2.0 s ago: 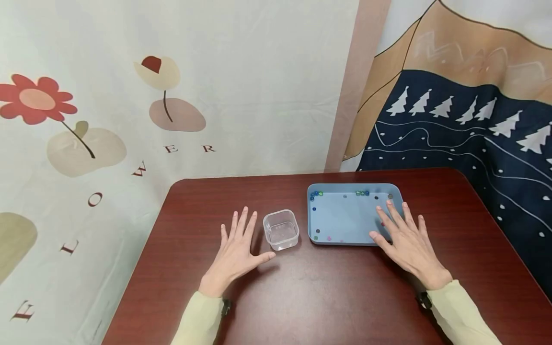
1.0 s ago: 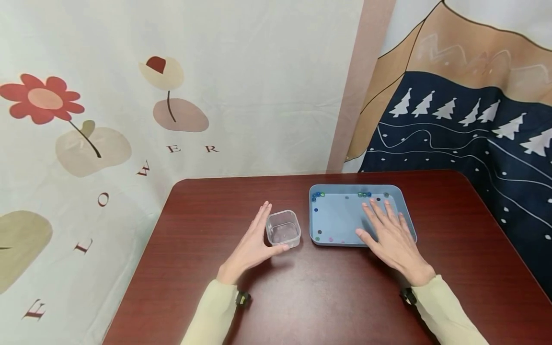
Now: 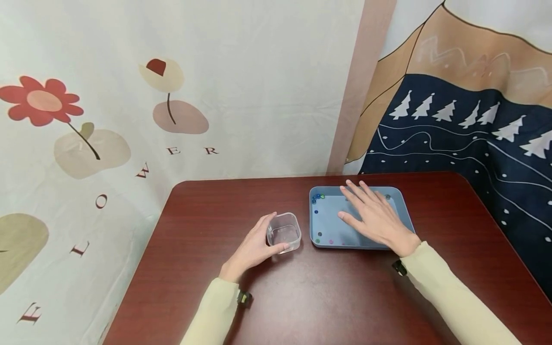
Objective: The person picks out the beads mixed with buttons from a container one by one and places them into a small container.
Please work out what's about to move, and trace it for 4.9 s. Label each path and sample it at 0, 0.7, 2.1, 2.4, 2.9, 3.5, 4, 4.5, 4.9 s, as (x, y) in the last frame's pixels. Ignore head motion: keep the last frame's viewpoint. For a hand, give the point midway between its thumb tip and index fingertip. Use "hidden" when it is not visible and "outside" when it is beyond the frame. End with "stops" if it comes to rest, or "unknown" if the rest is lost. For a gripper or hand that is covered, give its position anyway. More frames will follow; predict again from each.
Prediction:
blue glass bead: (315, 197) (315, 197) hidden (316, 201) (317, 206) (317, 200) (315, 200) (300, 217) (294, 227)
right hand: (334, 202) (320, 196) (308, 203) (308, 206) (308, 208) (310, 201) (308, 202) (294, 219) (286, 230)

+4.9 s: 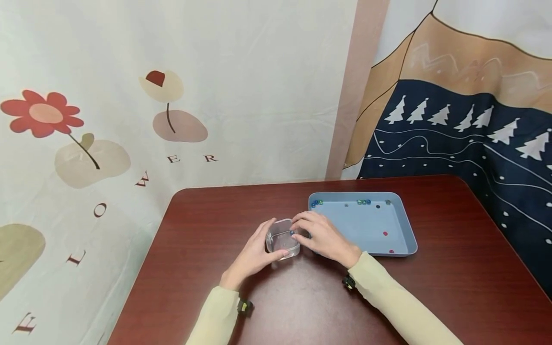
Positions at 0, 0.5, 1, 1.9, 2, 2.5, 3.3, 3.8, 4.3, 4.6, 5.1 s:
right hand: (284, 235) (285, 236) (293, 231) (317, 205) (317, 203) (317, 201) (312, 208) (312, 209) (315, 211) stops

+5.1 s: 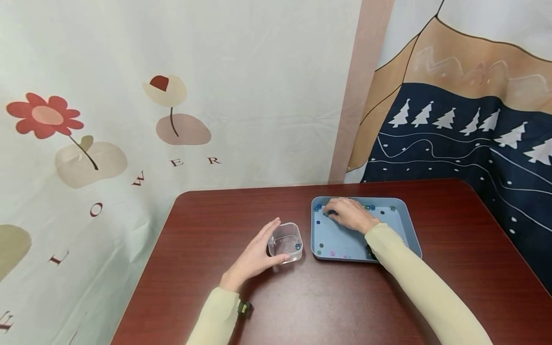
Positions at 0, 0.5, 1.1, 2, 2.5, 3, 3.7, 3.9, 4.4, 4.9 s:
green glass bead: (327, 213) (328, 210) (328, 205) (309, 224) (295, 231) (293, 237) (299, 248) stops
right hand: (319, 215) (319, 212) (320, 209) (299, 227) (286, 235) (282, 238) (301, 228) (317, 223) (359, 214) (379, 212)

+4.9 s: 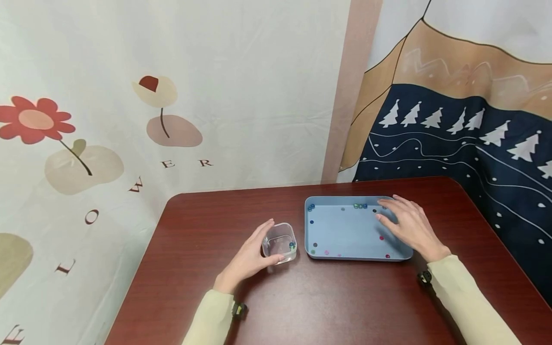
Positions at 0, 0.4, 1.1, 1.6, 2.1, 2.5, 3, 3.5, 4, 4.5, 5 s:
gray-green glass bead: (384, 207) (384, 207) (384, 207) (383, 211) (382, 213) (382, 214) (387, 211) (377, 209) (356, 213) (328, 218) (301, 227)
right hand: (371, 211) (376, 210) (376, 209) (375, 214) (375, 216) (376, 216) (380, 213) (371, 214) (351, 216) (322, 221) (294, 230)

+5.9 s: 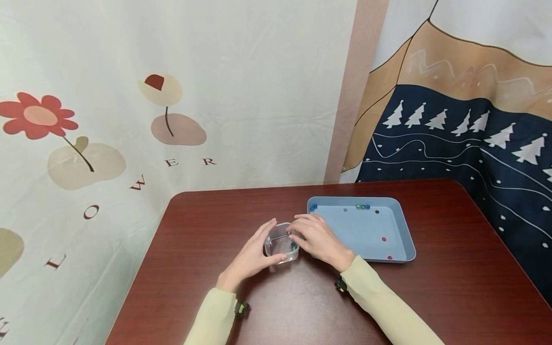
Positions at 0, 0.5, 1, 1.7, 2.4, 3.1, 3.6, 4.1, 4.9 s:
gray-green glass bead: (289, 234) (280, 237) (271, 241) stops
right hand: (280, 235) (283, 234) (300, 225) (312, 210) (311, 208) (306, 210) (305, 212) (305, 213) (307, 218)

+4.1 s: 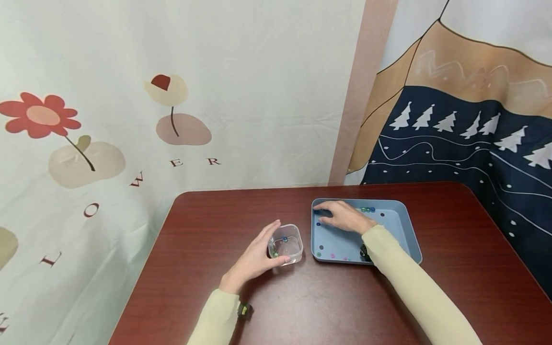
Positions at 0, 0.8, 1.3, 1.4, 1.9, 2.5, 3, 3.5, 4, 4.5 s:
blue glass bead: (316, 213) (316, 216) (319, 221) (320, 220) (321, 214) (317, 210) (310, 219) (301, 231) (292, 240) (291, 241)
right hand: (309, 215) (311, 220) (312, 223) (312, 223) (312, 217) (309, 213) (302, 222) (293, 234) (283, 242) (283, 242)

